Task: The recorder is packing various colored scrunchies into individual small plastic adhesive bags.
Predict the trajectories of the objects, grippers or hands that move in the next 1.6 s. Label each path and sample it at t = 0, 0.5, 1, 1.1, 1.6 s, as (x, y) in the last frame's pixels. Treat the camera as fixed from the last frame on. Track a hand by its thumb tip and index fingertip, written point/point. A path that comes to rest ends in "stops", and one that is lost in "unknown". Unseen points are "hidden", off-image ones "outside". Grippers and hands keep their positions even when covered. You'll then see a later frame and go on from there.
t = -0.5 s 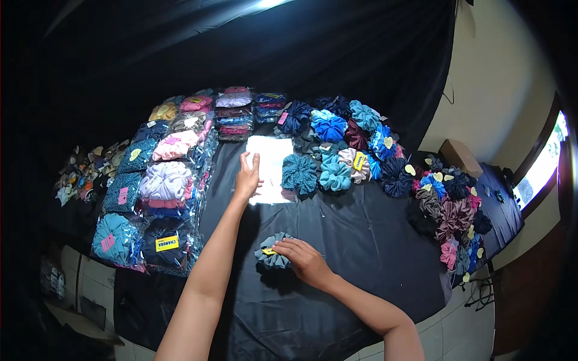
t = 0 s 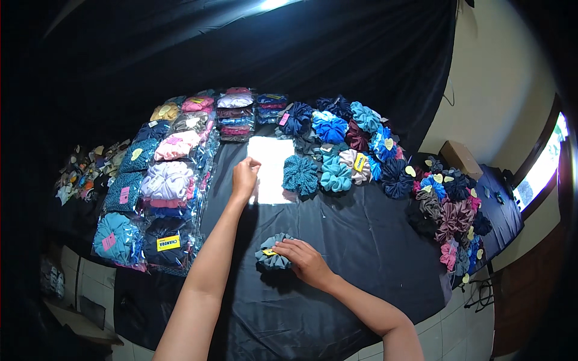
grey-blue scrunchie: (275, 252) (296, 235) (303, 234) (293, 244) (283, 254)
clear plastic bag: (270, 171) (263, 202) (266, 232) (272, 232) (275, 230)
left hand: (258, 165)/(257, 163) (248, 206)/(246, 192) (257, 255)/(263, 237) (259, 259)/(265, 240) (256, 262)/(260, 256)
right hand: (295, 261)/(276, 248) (300, 246)/(297, 231) (309, 237)/(309, 227) (301, 248)/(301, 235) (287, 259)/(287, 244)

